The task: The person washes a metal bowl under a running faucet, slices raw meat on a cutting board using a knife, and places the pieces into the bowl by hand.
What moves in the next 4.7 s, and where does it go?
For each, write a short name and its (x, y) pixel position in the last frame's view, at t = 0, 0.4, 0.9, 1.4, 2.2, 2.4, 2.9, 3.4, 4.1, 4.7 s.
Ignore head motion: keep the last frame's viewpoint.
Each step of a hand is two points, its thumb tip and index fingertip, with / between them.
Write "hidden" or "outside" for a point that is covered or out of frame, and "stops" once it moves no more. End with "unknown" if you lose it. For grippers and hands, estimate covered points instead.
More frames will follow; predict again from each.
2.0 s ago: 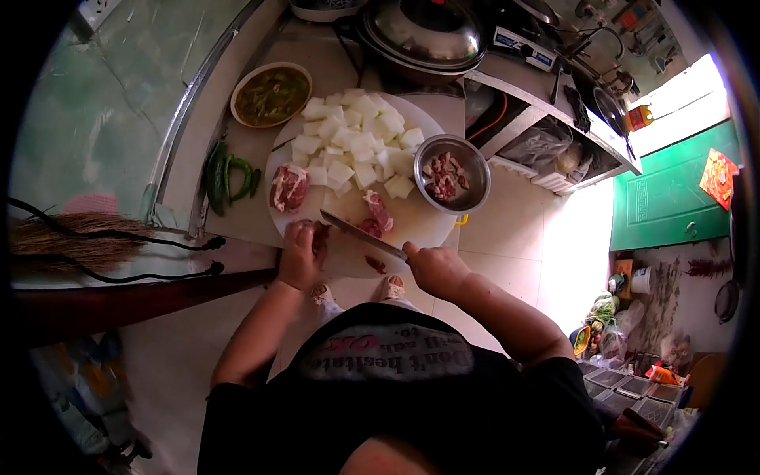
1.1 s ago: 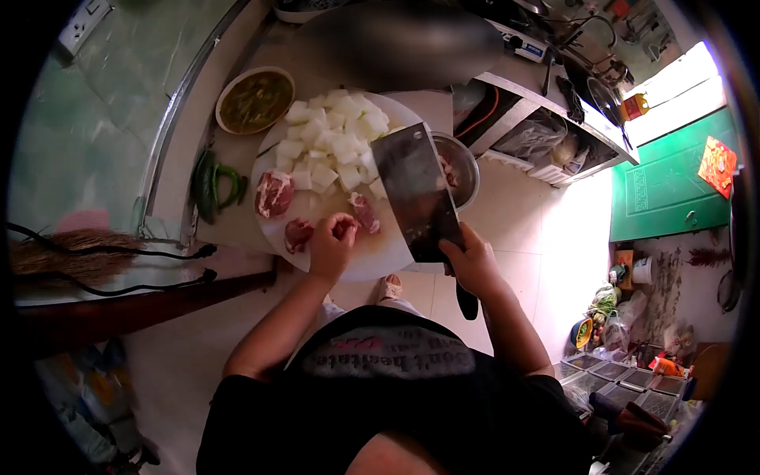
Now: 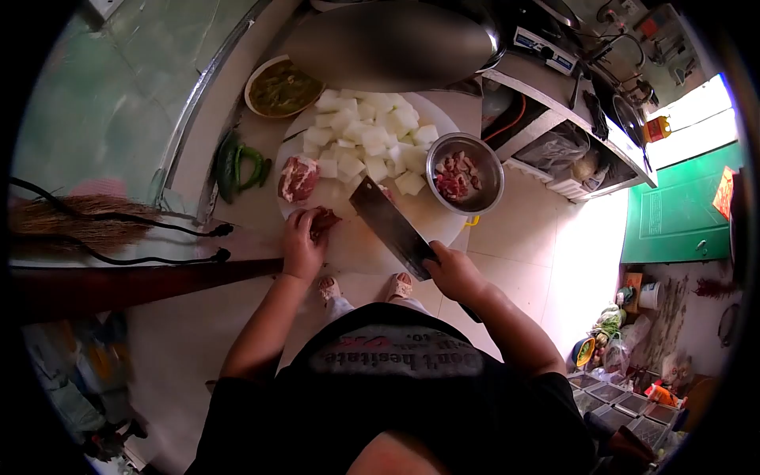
steel cleaver with dark handle: (398, 232) (395, 214) (378, 230) (371, 224) (382, 209) (371, 209) (371, 237) (359, 235) (363, 238) (353, 232)
dark red piece of raw meat: (322, 221) (355, 234) (364, 237) (366, 239) (351, 242) (346, 227) (350, 236) stops
left hand: (325, 235)/(316, 211) (357, 244)/(347, 222) (357, 253)/(362, 234) (354, 254)/(360, 235) (359, 256)/(362, 245) (340, 234)/(332, 221) (352, 251)/(354, 226) (354, 251)/(356, 231) stops
right hand: (429, 260)/(433, 254) (431, 249)/(433, 239) (426, 260)/(428, 250) (413, 247)/(412, 235) (418, 240)/(419, 229) (412, 242)/(413, 231) (424, 268)/(411, 244) (414, 265)/(402, 247) (412, 267)/(403, 253) (401, 261)/(396, 252)

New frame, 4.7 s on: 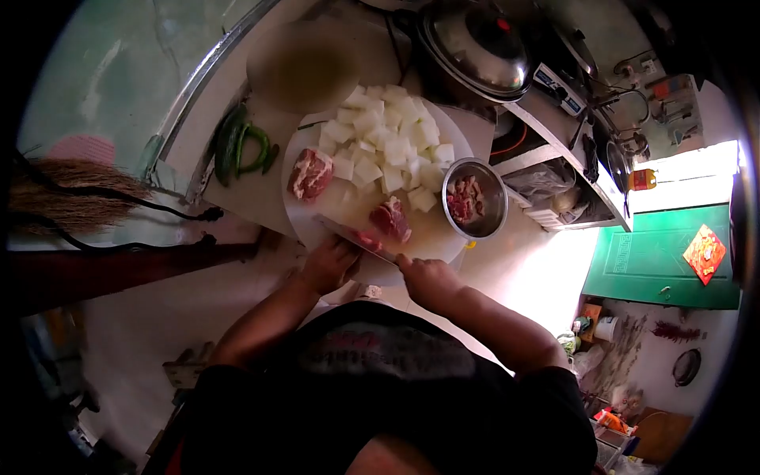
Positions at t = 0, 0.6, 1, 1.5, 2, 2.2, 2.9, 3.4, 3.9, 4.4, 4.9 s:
steel cleaver with dark handle: (362, 241) (352, 236) (363, 245) (361, 244) (358, 243) (345, 233) (357, 227) (363, 238) (355, 231) (336, 224) (332, 230)
right hand: (408, 277)/(403, 267) (394, 267)/(393, 257) (403, 278)/(406, 269) (403, 281)/(406, 270) (399, 279)/(403, 269) (380, 264)/(383, 253) (389, 259)/(392, 245) (402, 274)/(407, 263) (392, 262)/(394, 250) (371, 256)/(375, 247) (370, 260)/(374, 251)

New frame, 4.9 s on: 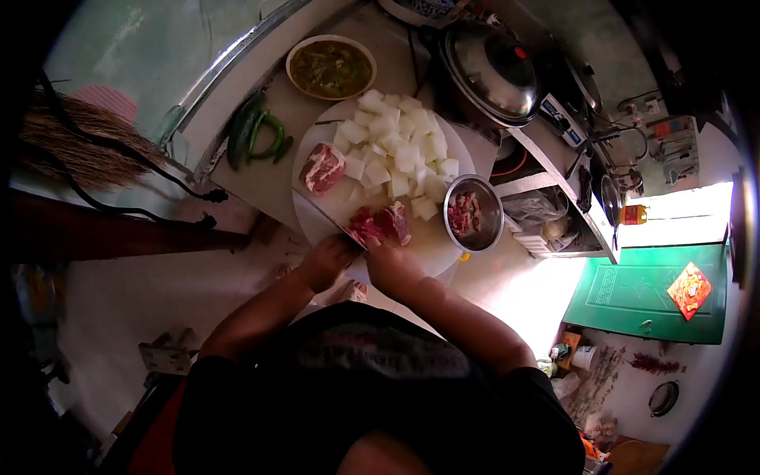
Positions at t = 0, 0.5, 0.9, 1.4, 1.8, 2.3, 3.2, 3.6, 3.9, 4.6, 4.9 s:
steel cleaver with dark handle: (337, 226) (347, 230) (350, 223) (330, 224) (390, 198) (442, 208) (502, 225) (549, 235) (544, 239) (425, 228) (385, 260)
dark red piece of raw meat: (355, 243) (352, 243) (350, 247) (348, 246) (357, 229) (380, 219) (451, 227) (474, 198) (464, 215) stops
lean cut of raw meat: (385, 222) (385, 222) (385, 222) (385, 222) (385, 222) (385, 222) (385, 222) (385, 222) (381, 229) (371, 246) (374, 252)
left hand: (349, 261)/(361, 247) (345, 265)/(357, 249) (341, 268)/(349, 253) (342, 266)/(354, 250) (352, 244)/(349, 223) (375, 240)/(372, 222) (489, 211)/(497, 217) (491, 181)/(497, 181) (460, 196)/(464, 180) (365, 264)/(378, 248) (363, 267)/(375, 252)
right hand: (370, 259)/(375, 251) (377, 267)/(381, 257) (381, 261)/(384, 245) (362, 257)/(370, 251) (408, 246)/(414, 237) (440, 244)/(440, 238) (503, 249)/(498, 243) (541, 260)/(540, 255) (537, 263)/(535, 259) (446, 270)/(449, 264) (424, 295)/(422, 287)

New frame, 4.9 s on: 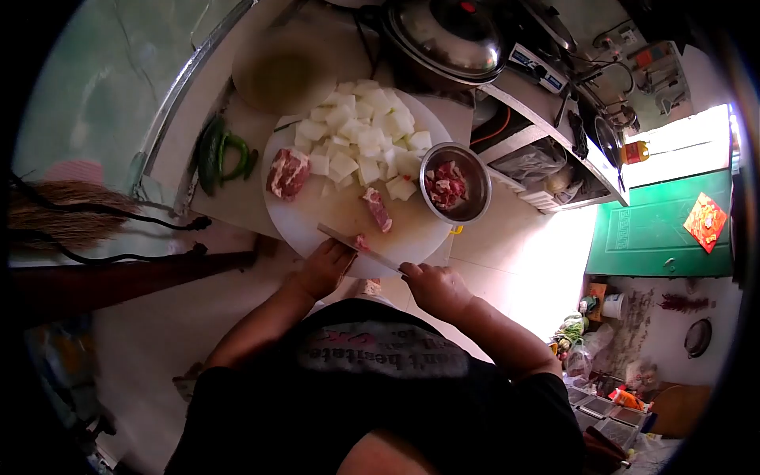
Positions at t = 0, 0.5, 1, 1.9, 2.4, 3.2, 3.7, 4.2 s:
steel cleaver with dark handle: (366, 251) (343, 238) (336, 237) (332, 236) (334, 235) (335, 224) (322, 223) (336, 235)
left hand: (350, 262)/(357, 245) (348, 263)/(358, 243) (348, 260)/(357, 241) (344, 262)/(353, 246) (345, 260)/(351, 248) (343, 262)/(348, 250) (341, 264)/(346, 256) (341, 263)/(347, 248)
right hand: (414, 279)/(410, 271) (395, 267)/(389, 255) (384, 263)/(380, 254) (373, 264)/(378, 259) (372, 265)/(378, 258) (368, 253)/(373, 245) (358, 251)/(363, 242) (375, 267)/(382, 261)

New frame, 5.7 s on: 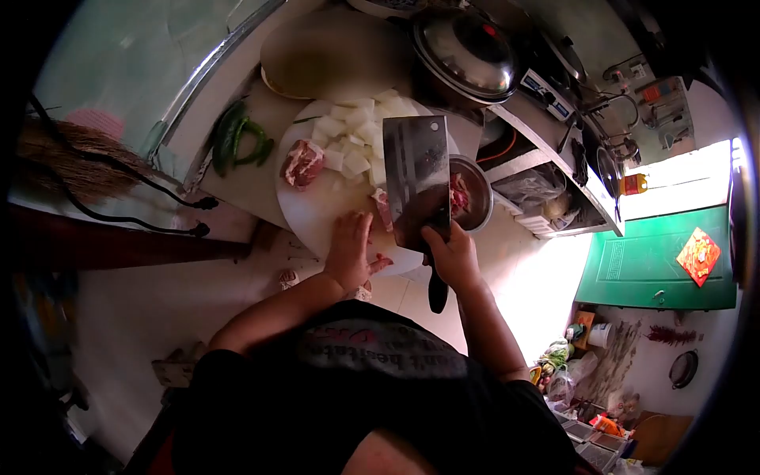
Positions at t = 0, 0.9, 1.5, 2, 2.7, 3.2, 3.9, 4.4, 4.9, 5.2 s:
steel cleaver with dark handle: (419, 192) (418, 202) (534, 217) (517, 225) (509, 224) (528, 235) (377, 239) (350, 224) (346, 221) (370, 235)
fat-edged strip of raw meat: (382, 209) hidden hidden (386, 216) (376, 237) (374, 237) (372, 237) (363, 226) (359, 229) (367, 234)
lean cut of raw meat: (370, 249) (374, 217) (464, 168) (451, 198) stops
left hand: (384, 253)/(373, 221) (376, 189)/(393, 188) (467, 141)/(478, 148) (384, 213)/(395, 204) (419, 185)/(409, 178) (451, 200)/(461, 194) (366, 251)/(379, 235) (368, 249)/(381, 231) (365, 250)/(378, 232) (365, 252)/(378, 237)
right hand: (425, 229)/(427, 232) (424, 229)/(418, 224) (529, 245)/(525, 239) (509, 256)/(508, 252) (500, 261)/(497, 255) (517, 268)/(514, 264) (421, 274)/(413, 258) (396, 259)/(387, 239) (391, 255)/(382, 231) (413, 274)/(405, 252)

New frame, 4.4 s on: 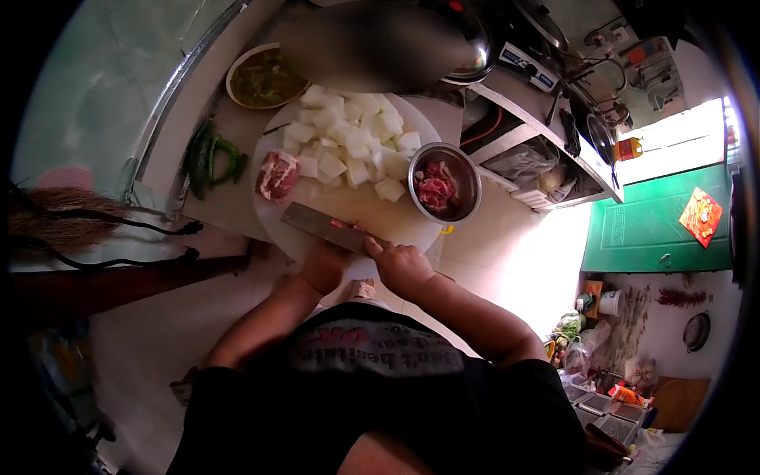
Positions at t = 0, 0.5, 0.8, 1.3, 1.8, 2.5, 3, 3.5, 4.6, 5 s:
steel cleaver with dark handle: (332, 232) (329, 229) (354, 240) (356, 238) (341, 234) (330, 226) (328, 228) (330, 232) (325, 236) (312, 225)
left hand: (354, 254)/(365, 234) (352, 255)/(363, 236) (353, 257)/(364, 240) (351, 258)/(359, 239) (349, 261)/(356, 241) (348, 258)/(355, 241) (345, 259)/(350, 242) (343, 259)/(350, 245) (340, 261)/(343, 245) (334, 266)/(340, 250)
right hand: (385, 261)/(373, 242) (379, 257)/(367, 234) (404, 275)/(393, 253) (400, 270)/(391, 255) (385, 262)/(382, 249) (368, 252)/(367, 243) (366, 251)/(362, 240) (368, 258)/(368, 250) (361, 260)/(361, 248) (352, 249)/(346, 228)

